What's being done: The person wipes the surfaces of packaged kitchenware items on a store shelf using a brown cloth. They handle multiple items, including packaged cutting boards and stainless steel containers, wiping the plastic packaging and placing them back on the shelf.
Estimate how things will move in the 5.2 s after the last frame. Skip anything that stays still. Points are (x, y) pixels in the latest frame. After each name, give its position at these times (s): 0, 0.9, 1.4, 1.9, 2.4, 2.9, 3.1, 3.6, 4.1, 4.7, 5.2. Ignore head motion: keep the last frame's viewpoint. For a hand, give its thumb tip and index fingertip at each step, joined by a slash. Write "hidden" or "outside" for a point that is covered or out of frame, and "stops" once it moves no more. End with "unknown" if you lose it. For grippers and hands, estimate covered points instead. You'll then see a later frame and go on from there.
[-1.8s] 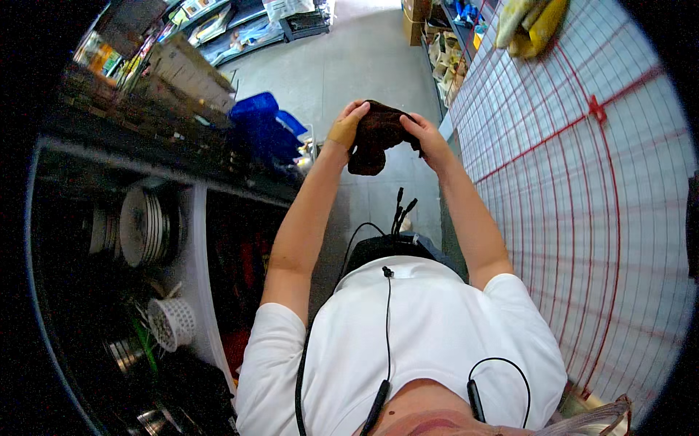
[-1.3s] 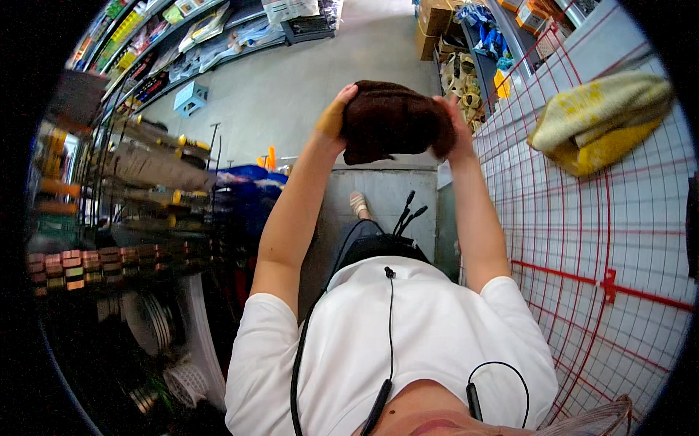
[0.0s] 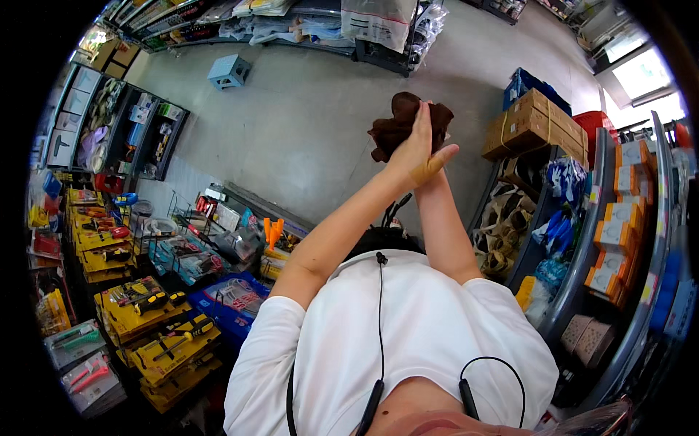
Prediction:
brown cloth: (404, 125) (323, 40) (298, 16) outside outside outside outside outside outside outside outside
left hand: (457, 150)/(425, 104) (287, 24)/(284, 8) (296, 25)/(296, 21) outside outside outside outside outside outside outside outside
right hand: (424, 121)/(413, 115) (331, 19)/(318, 21) (297, 8)/(289, 16) outside outside outside outside outside outside outside outside

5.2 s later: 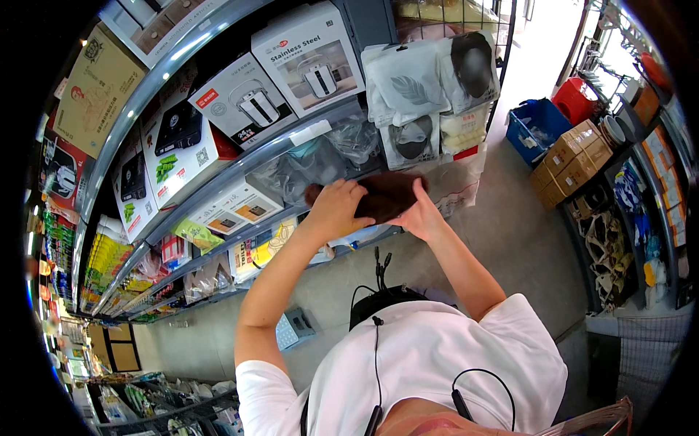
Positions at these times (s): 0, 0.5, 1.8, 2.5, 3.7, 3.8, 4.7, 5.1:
brown cloth: (382, 196) (397, 200) (314, 223) (308, 217) (99, 223) (80, 218) (153, 90) outside
left hand: (371, 214)/(362, 194) (371, 189)/(365, 197) (307, 229)/(308, 203) (299, 223)/(300, 209) (230, 290)/(230, 285) (230, 289)/(231, 284) (255, 273)/(260, 270) (271, 265)/(277, 262)
right hand: (414, 180)/(388, 177) (418, 169)/(412, 168) (313, 212)/(311, 199) (315, 211)/(309, 194) (107, 222)/(89, 219) (87, 214)/(73, 219) (176, 92)/(144, 93) outside

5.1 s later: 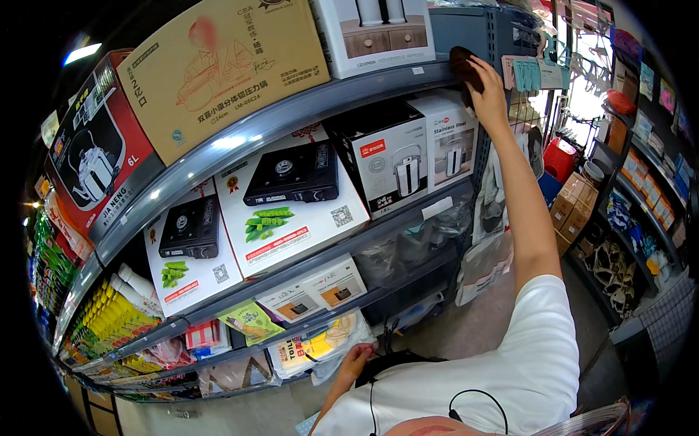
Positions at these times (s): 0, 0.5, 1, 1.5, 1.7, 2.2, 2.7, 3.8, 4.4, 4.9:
brown cloth: (465, 72) (458, 76) (383, 94) (413, 86) (370, 97) (481, 272) (542, 303) (544, 155) (515, 164) (528, 163)
white mask pouch with leaf print: (523, 147) (523, 147) (523, 147) (523, 147) (523, 147) (523, 147) (523, 147) (523, 147) (544, 158) (550, 158)
left hand: (369, 350)/(371, 347) (323, 329)/(324, 321) outside (275, 395)/(258, 396) (318, 346)/(320, 329) (371, 344)/(374, 335) (485, 306)/(486, 301) (493, 219)/(482, 208) (487, 205)/(485, 204) (488, 205)/(488, 206)
right hand: (469, 81)/(470, 62) (467, 94)/(463, 66) (406, 109)/(381, 84) (417, 99)/(410, 75) (388, 112)/(370, 89) (489, 270)/(485, 259) (550, 298)/(546, 293) (544, 168)/(548, 149) (517, 172)/(516, 154) (530, 171)/(532, 151)

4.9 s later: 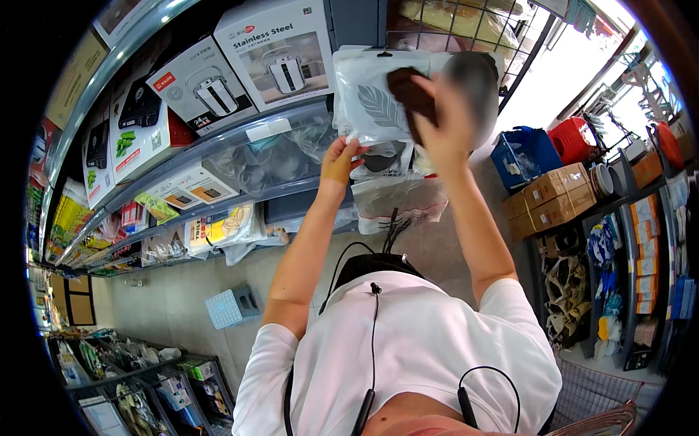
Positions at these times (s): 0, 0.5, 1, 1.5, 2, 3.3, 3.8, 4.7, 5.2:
brown cloth: (413, 99) (395, 125) (406, 127) (401, 125) (365, 113) (412, 82) (404, 166) (411, 142) (430, 164)
left hand: (355, 140)/(359, 142) (357, 140)/(362, 141) (350, 139)/(356, 140) (350, 139)/(356, 140) (354, 143)/(362, 143) (339, 141)/(350, 130) (335, 132)/(343, 128) (345, 142)/(356, 137) (343, 141)/(354, 134)
right hand: (420, 113)/(421, 81) (409, 135)/(398, 109) (417, 135)/(408, 109) (409, 134)/(400, 110) (368, 132)/(349, 112) (420, 93)/(414, 67) (410, 171)/(407, 149) (418, 165)/(409, 140) (435, 168)/(440, 145)

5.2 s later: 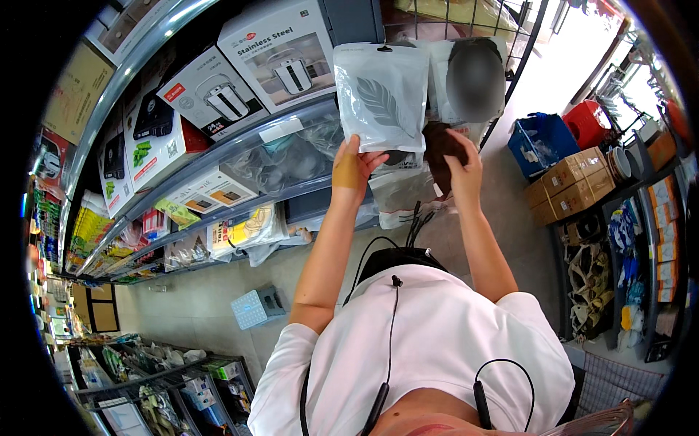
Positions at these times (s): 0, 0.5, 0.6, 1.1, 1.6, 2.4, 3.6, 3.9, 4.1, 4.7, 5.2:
brown cloth: (442, 153) (438, 144) (443, 137) (442, 199) (453, 208) (452, 209) (443, 202) (436, 201) (427, 187) (436, 180) (448, 169)
white mask pouch with leaf print: (381, 98) (376, 82) (369, 81) (426, 123) (419, 144) (418, 145) (411, 151) (406, 150) (401, 150) (364, 140) (361, 140)
left hand: (355, 136)/(365, 128) (345, 125)/(350, 108) (347, 136)/(348, 116) (422, 206)/(419, 169) (361, 178)/(363, 159) unknown
right hand: (448, 156)/(451, 133) (443, 142)/(450, 106) (451, 141)/(459, 112) (442, 157)/(434, 142) (444, 168)/(435, 152) (442, 167)/(433, 152) (426, 169)/(424, 158) (432, 169)/(422, 159) (429, 173)/(419, 159) (455, 169)/(441, 157) (461, 160)/(455, 148)

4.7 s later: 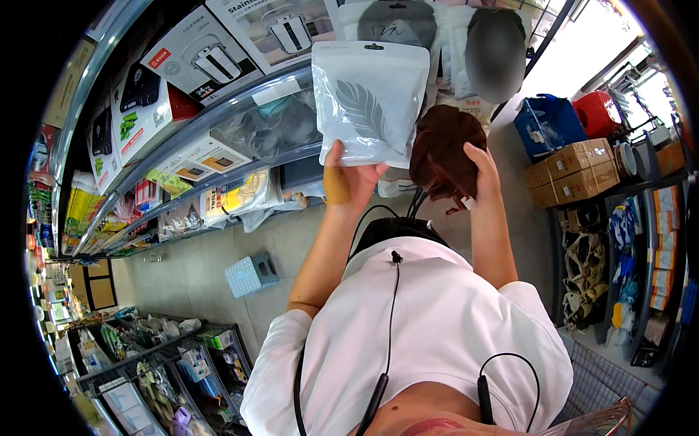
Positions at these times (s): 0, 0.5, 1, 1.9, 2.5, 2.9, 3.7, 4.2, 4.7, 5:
brown cloth: (446, 153) (458, 143) (446, 165) (469, 170) (468, 171) (464, 132) (406, 160) (480, 144) (415, 138) (433, 129)
white mask pouch with leaf print: (368, 105) (365, 104) (379, 108) (412, 101) (409, 105) (366, 108) (364, 109) (363, 116) (359, 112) (366, 130)
left hand: (335, 142)/(355, 119) (333, 141)/(355, 117) (340, 145)/(371, 119) (377, 169)/(380, 153) (365, 167)/(381, 142) (353, 123)/(370, 114) (341, 128)/(375, 113) (327, 129)/(365, 108) (337, 132)/(382, 116) (340, 145)/(374, 126)
right hand: (467, 143)/(452, 128) (475, 134)/(468, 121) (443, 144)/(444, 123) (483, 137)/(472, 120) (481, 139)/(470, 122) (482, 119)/(480, 107) (417, 187)/(402, 182) (487, 148)/(480, 132) (436, 167)/(407, 158) (444, 145)/(430, 119)

